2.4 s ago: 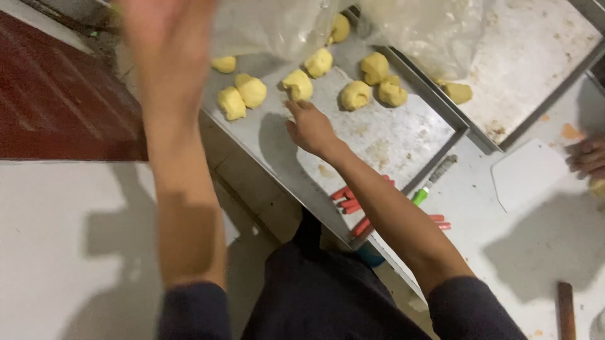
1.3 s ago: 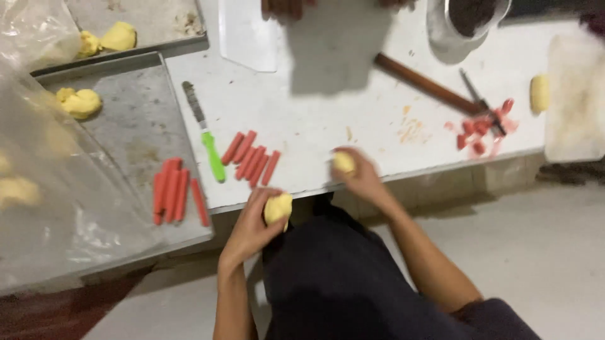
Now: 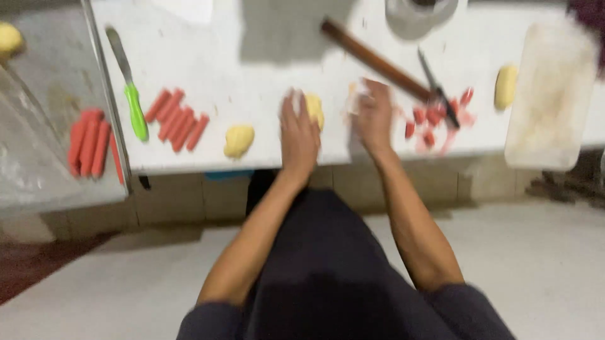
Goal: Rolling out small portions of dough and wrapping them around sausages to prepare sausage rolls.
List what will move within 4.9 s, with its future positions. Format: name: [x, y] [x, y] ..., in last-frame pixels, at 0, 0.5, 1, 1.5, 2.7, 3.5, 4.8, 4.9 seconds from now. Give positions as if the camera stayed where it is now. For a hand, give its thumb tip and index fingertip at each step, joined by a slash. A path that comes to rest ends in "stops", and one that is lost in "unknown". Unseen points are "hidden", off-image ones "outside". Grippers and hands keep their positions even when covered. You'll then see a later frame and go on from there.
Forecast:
yellow dough portion: [314, 111] [313, 113] [313, 113] [313, 113] [313, 113] [318, 117] [321, 103] [311, 88]
wooden rolling pin: [378, 62] [325, 100] [319, 83] [322, 64] [318, 116] [373, 88] stops
left hand: [314, 120]/[302, 94] [310, 120]/[297, 81] [293, 58]/[274, 34] [299, 83]/[283, 49] [288, 101]/[267, 79] [306, 82]/[303, 69] [304, 107]/[303, 105] [303, 116]/[302, 114]
right hand: [360, 101]/[364, 79] [344, 103]/[343, 92] [329, 62]/[332, 38] [336, 72]/[339, 40] [339, 97]/[338, 79] [373, 114]/[385, 94] [344, 104]/[341, 101] [335, 109]/[335, 106]

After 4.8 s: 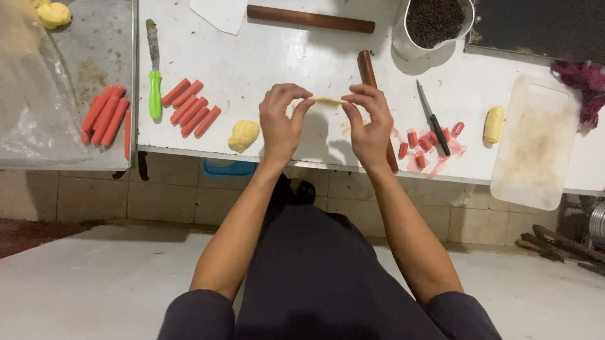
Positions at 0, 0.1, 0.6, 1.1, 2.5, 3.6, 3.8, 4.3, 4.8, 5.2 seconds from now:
yellow dough portion: [326, 100] [319, 89] [318, 109] [315, 95] [320, 104] [320, 115] [320, 117] [321, 122] [320, 96] [320, 101]
red sausage piece: [207, 122] [207, 122] [207, 122] [207, 122] [207, 122] [322, 81] [321, 85] hidden hidden hidden
left hand: [311, 97]/[310, 95] [308, 111]/[308, 110] [317, 164]/[314, 153] [307, 128]/[305, 135] [318, 104]/[310, 86] [314, 75]/[314, 71] [316, 79]/[316, 76] [319, 89]/[322, 79] [318, 118]/[318, 103] [320, 117]/[320, 113]
right hand: [346, 100]/[344, 97] [338, 108]/[338, 106] [319, 168]/[321, 150] [329, 128]/[328, 133] [364, 71]/[353, 72] [327, 82]/[327, 71] [329, 81]/[327, 77] [327, 90]/[321, 79] [319, 120]/[317, 100] [325, 118]/[320, 110]

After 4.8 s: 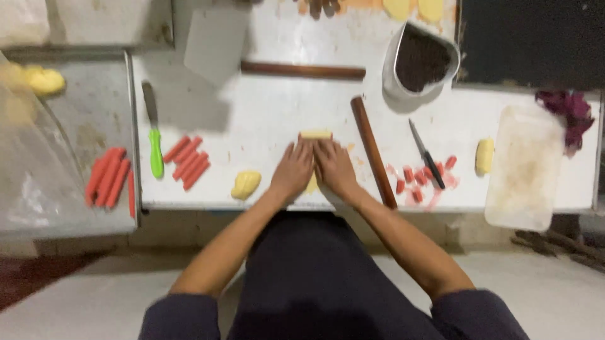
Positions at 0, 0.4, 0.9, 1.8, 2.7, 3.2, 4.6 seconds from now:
yellow dough portion: [315, 142] [315, 145] [315, 153] [313, 176] [414, 179] [535, 159] [529, 157]
yellow dough portion: [246, 184] [246, 184] [246, 184] [246, 184] [246, 184] [246, 184] [301, 150]
wooden rolling pin: [374, 153] [374, 153] [374, 153] [374, 153] [374, 153] [374, 153] [364, 144]
left hand: [315, 163]/[313, 147] [317, 161]/[315, 155] [314, 176]/[315, 160] [316, 196]/[316, 182] [334, 174]/[323, 148] [295, 206]/[288, 194] [311, 181]/[303, 152]
right hand: [315, 161]/[312, 144] [321, 160]/[315, 152] [317, 173]/[313, 157] [319, 192]/[316, 180] [422, 196]/[411, 193] [533, 158]/[546, 157] [349, 152]/[361, 138]

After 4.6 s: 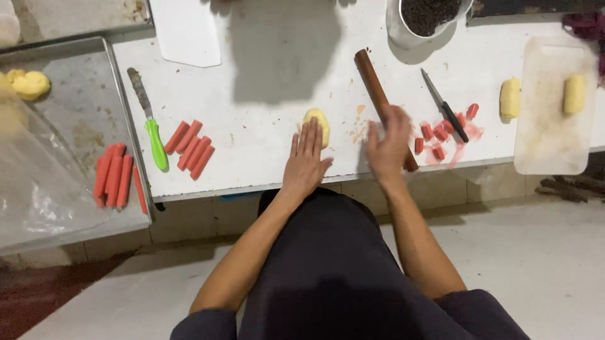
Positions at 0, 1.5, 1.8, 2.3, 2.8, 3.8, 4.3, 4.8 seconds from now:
yellow dough portion: [317, 127] [315, 116] [315, 116] [315, 116] [318, 130] [312, 190] [265, 95] [300, 110]
wooden rolling pin: [385, 110] [318, 94] [324, 119] [339, 173] [399, 121] stops
left hand: [333, 157]/[321, 128] [292, 97]/[280, 83] [297, 89]/[273, 68] [326, 202]/[303, 175] [305, 100]/[293, 87] [301, 188]/[297, 182] [241, 106]/[240, 108] [285, 113]/[280, 107]
right hand: [371, 121]/[383, 103] [340, 85]/[337, 69] [328, 90]/[334, 64] [355, 182]/[354, 167] [329, 93]/[332, 75] [325, 192]/[327, 180] [286, 108]/[286, 104] [318, 108]/[321, 103]

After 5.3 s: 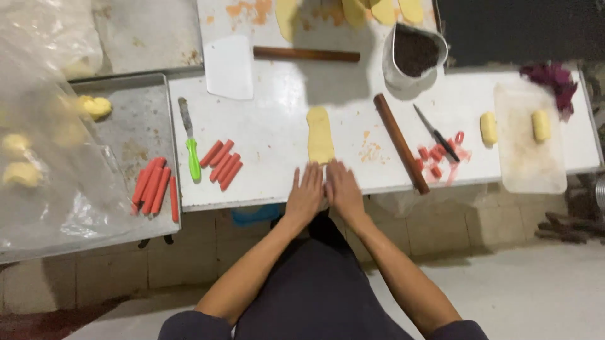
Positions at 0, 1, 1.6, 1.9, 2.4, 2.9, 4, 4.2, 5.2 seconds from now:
red sausage piece: [211, 154] [211, 154] [211, 154] [211, 154] [211, 154] [211, 144] [322, 101] [328, 118] [316, 108]
left hand: [325, 187]/[322, 170] [309, 144]/[307, 142] [310, 108]/[307, 107] [319, 131]/[305, 114] [233, 150]/[226, 141] [211, 155]/[197, 138] [313, 98]/[312, 97] [322, 127]/[316, 121] [310, 114]/[305, 107]
right hand: [326, 182]/[328, 165] [345, 148]/[339, 140] [324, 105]/[325, 104] [332, 108]/[329, 86] [344, 109]/[340, 95] [222, 137]/[216, 130] [333, 97]/[330, 97] [340, 113]/[337, 110] [325, 108]/[324, 96]

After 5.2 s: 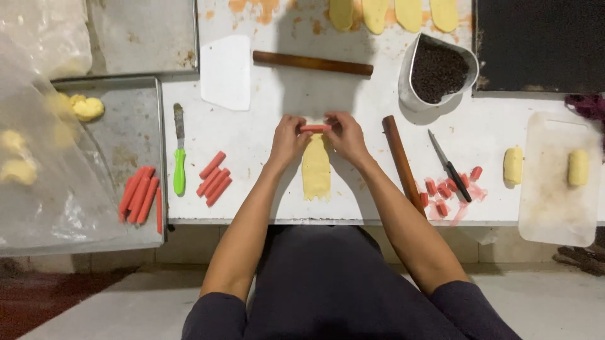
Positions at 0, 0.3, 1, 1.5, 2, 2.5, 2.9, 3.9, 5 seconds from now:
yellow dough portion: [316, 165] [317, 166] [315, 177] [313, 157] [320, 178] [312, 191] [319, 198] [541, 198] hidden
left hand: [310, 133]/[305, 125] [310, 134]/[310, 127] [312, 149]/[311, 138] [314, 180]/[312, 167] [315, 178]/[316, 178] [312, 197]/[309, 222] [315, 205]/[314, 182] [281, 209]/[277, 227] unknown
right hand: [325, 130]/[326, 117] [324, 133]/[323, 125] [321, 150]/[319, 146] [319, 183]/[312, 166] [326, 180]/[321, 171] [322, 203]/[322, 193] [322, 207]/[325, 188] [457, 162]/[454, 160] [52, 113]/[56, 99]

